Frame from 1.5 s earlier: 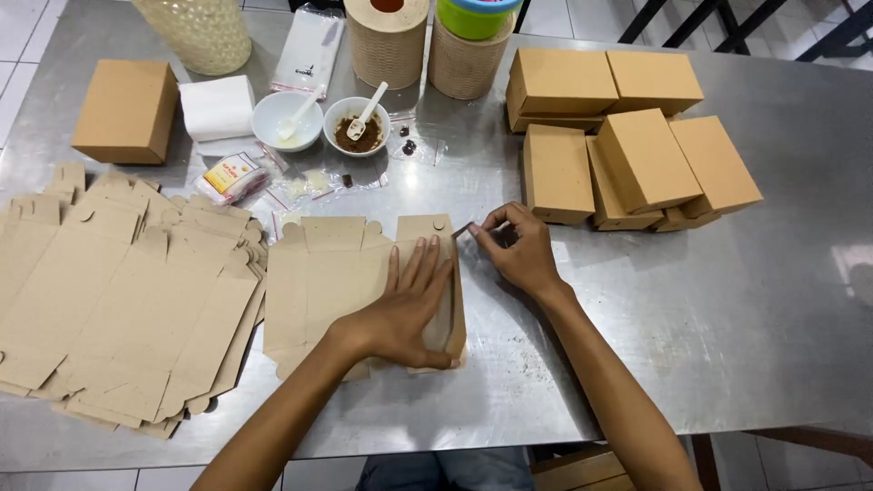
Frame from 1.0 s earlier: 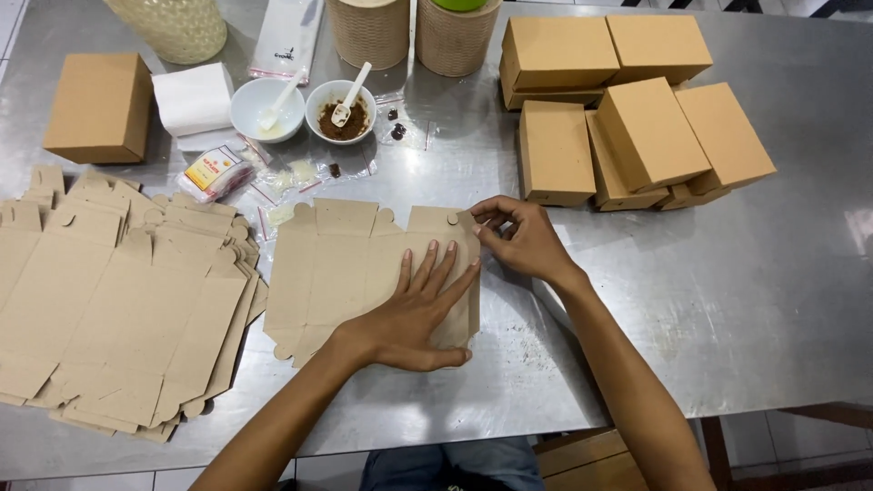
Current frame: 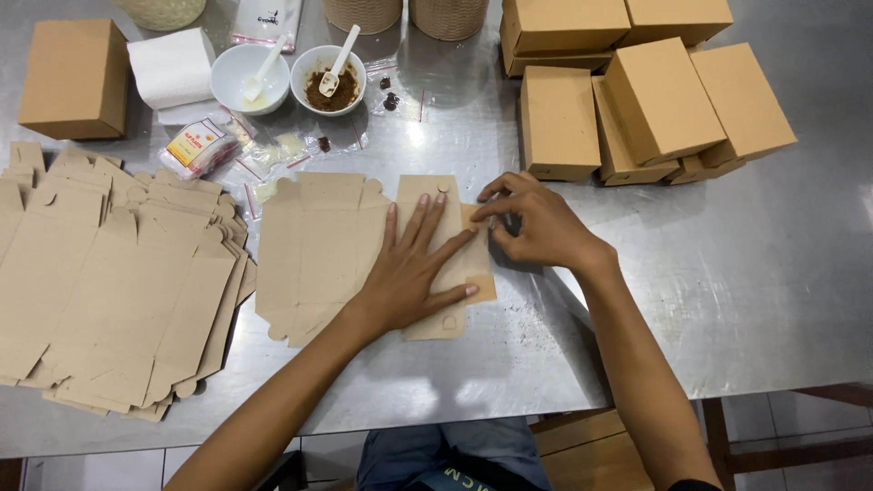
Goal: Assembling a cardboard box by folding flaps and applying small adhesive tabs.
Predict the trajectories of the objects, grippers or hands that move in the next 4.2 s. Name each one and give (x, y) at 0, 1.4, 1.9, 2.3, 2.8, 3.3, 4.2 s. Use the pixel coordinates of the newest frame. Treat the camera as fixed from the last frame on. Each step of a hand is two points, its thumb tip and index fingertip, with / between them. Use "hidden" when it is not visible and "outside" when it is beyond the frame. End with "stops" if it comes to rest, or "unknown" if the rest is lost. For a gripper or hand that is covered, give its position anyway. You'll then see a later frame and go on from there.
left hand: (480, 290)/(474, 233) (424, 269)/(426, 269) (429, 221)/(428, 222) (423, 222)/(428, 204) (427, 224)/(430, 205) (434, 232)/(441, 192) (432, 227)/(440, 196)
right hand: (497, 227)/(474, 221) (484, 222)/(462, 211) (474, 199)/(461, 168) (433, 256)/(479, 143) (435, 234)/(482, 135) (454, 202)/(471, 147) (435, 259)/(466, 150)

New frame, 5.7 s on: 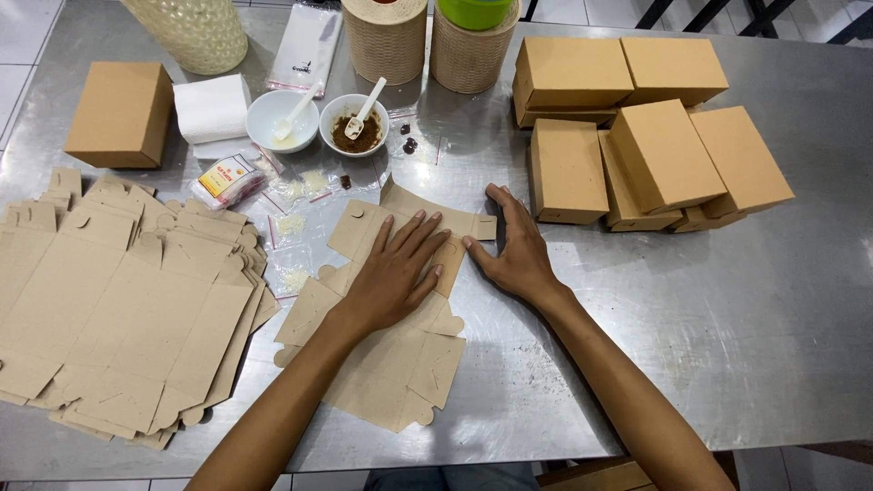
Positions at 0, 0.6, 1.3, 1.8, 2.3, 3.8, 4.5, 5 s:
left hand: (444, 266)/(451, 235) (442, 266)/(451, 235) (442, 267)/(451, 236) (443, 267)/(450, 236) (442, 267)/(451, 236) (441, 267)/(450, 236) (398, 245)/(403, 206) (356, 242)/(338, 206)
right hand: (467, 242)/(491, 188) (451, 277)/(484, 191) (447, 282)/(477, 193) (455, 257)/(472, 205) (461, 248)/(472, 206) (443, 283)/(469, 203) (456, 250)/(471, 203) (461, 251)/(470, 205)

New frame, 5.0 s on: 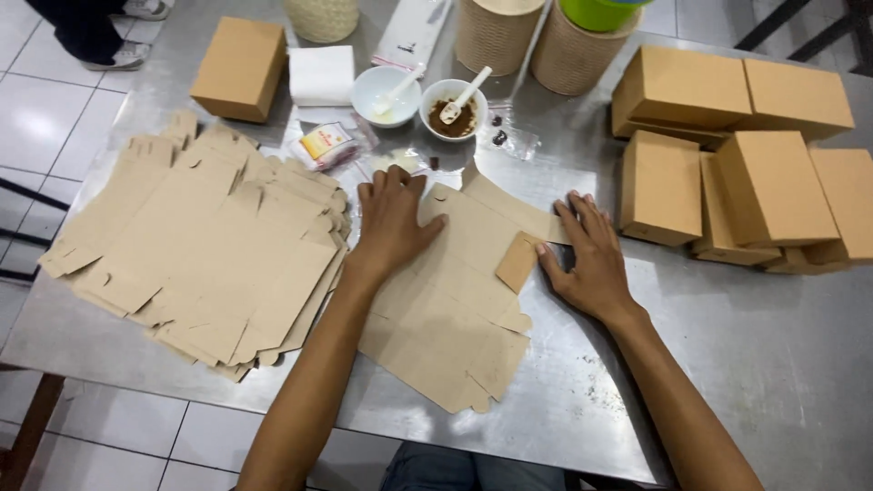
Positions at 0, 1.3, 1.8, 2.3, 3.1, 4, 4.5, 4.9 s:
flat die-cut cardboard box blank: (450, 286) (490, 307) (530, 315) (532, 319) stops
left hand: (438, 222)/(426, 185) (470, 249)/(462, 220) (489, 267)/(486, 255) (459, 232)/(457, 223) (466, 261)/(468, 204) (464, 253)/(467, 198) (458, 239)/(464, 196) (462, 238)/(463, 196)
right hand: (538, 249)/(555, 206) (539, 226)/(519, 233) (512, 245)/(499, 222) (510, 268)/(487, 247) (508, 270)/(486, 244) stops

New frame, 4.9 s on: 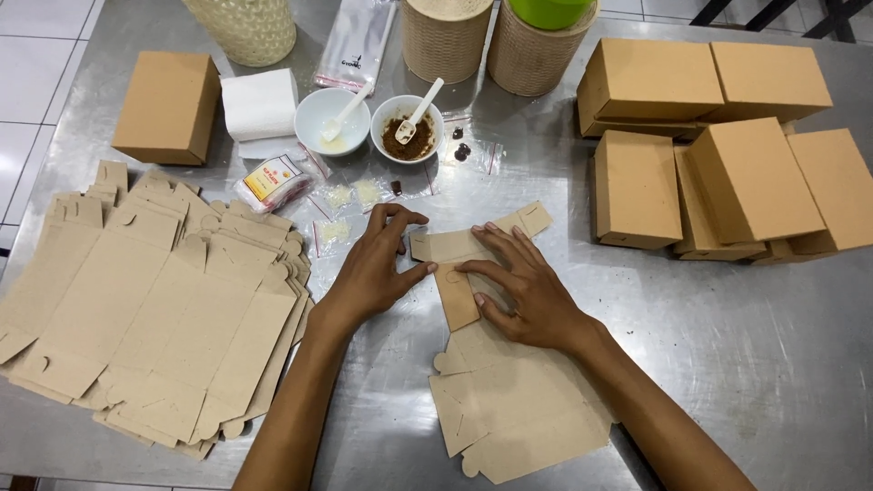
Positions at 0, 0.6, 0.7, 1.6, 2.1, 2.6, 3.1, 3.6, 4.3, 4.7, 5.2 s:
flat die-cut cardboard box blank: (516, 352) (513, 348) (514, 352) (516, 345) (519, 345) (519, 348) (533, 341) (506, 231) (482, 204) (497, 222) (498, 260)
left hand: (428, 271)/(425, 225) (426, 278)/(423, 223) (432, 284)/(423, 224) (444, 320)/(445, 229) (448, 320)/(447, 230) (445, 322)/(455, 265) (445, 308)/(434, 291) (425, 235)/(400, 235) (416, 226)/(403, 203) (428, 240)/(418, 209) (480, 299)/(457, 264)
right hand: (480, 295)/(458, 268) (481, 300)/(458, 269) (480, 299)/(459, 268) (493, 296)/(462, 268) (505, 284)/(471, 271) (543, 261)/(499, 257) (549, 251)/(510, 233) (563, 265)/(558, 256) (552, 235)/(548, 239) (561, 264)/(564, 282) (550, 315)/(579, 331)

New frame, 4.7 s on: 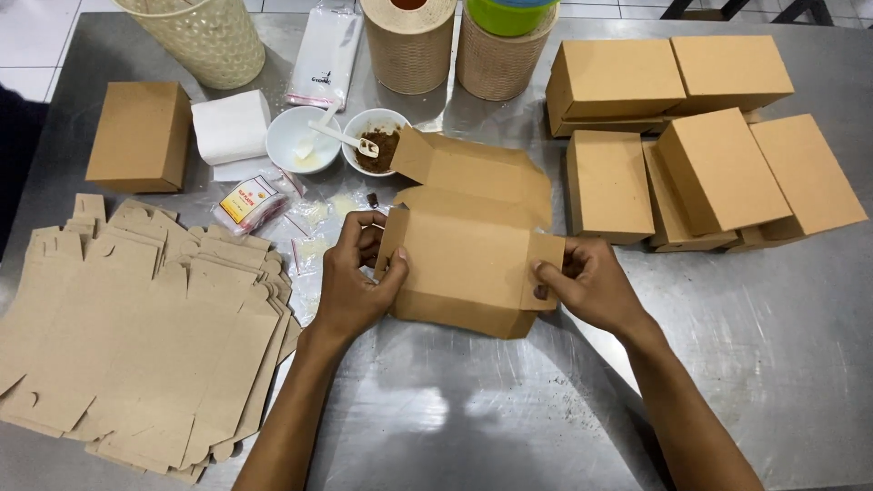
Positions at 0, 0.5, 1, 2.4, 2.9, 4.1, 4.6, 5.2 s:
flat die-cut cardboard box blank: (468, 229) (473, 266) (462, 263) (459, 264) (459, 269) (466, 289) stops
left hand: (401, 251)/(389, 221) (455, 306)/(433, 272) (476, 305)/(468, 271) (481, 318)/(479, 278) (379, 285)/(397, 266) (412, 303)/(415, 277) (410, 293)/(409, 270) (415, 332)/(411, 280)
right hand: (534, 266)/(538, 283) (527, 316)/(556, 329) (509, 312)/(514, 298) (514, 287)/(509, 253) (515, 276)/(498, 263) (457, 304)/(450, 284) (462, 297)/(454, 303) (444, 327)/(432, 319)

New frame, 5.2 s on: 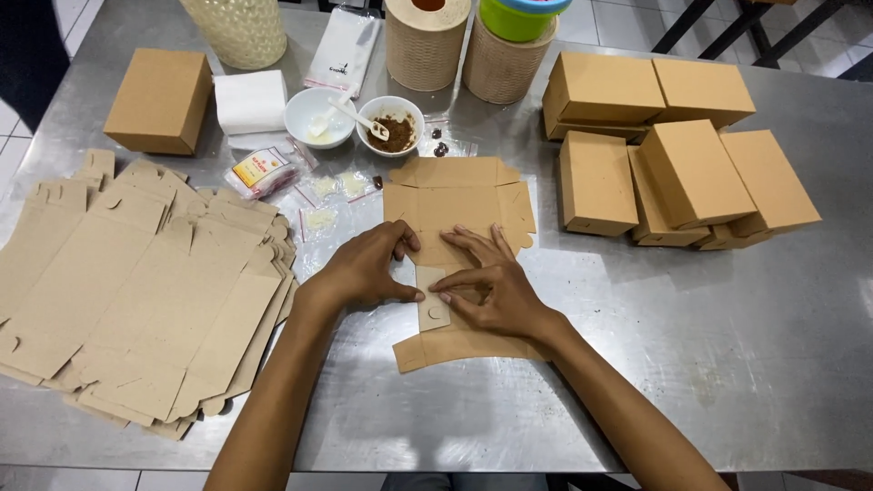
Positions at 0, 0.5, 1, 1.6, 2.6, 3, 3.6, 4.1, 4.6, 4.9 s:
flat die-cut cardboard box blank: (464, 262) (462, 262) (459, 261) (465, 263) (484, 215) (476, 213) (450, 299) stops
left hand: (414, 302)/(413, 254) (417, 335)/(417, 258) (410, 288)/(412, 252) (411, 278)/(415, 249) (395, 202)/(382, 191) (399, 204)/(387, 186) (407, 248)/(389, 205) (493, 358)/(493, 263) (490, 322)/(489, 277) (482, 310)/(486, 292)
right hand: (443, 297)/(432, 290) (441, 295)/(432, 289) (442, 295)/(432, 289) (527, 229)/(521, 201) (585, 257)/(556, 255) (551, 209)/(554, 224) (504, 278)/(519, 288) (528, 316)/(530, 319) (502, 288)/(495, 268) (499, 295)/(491, 237)

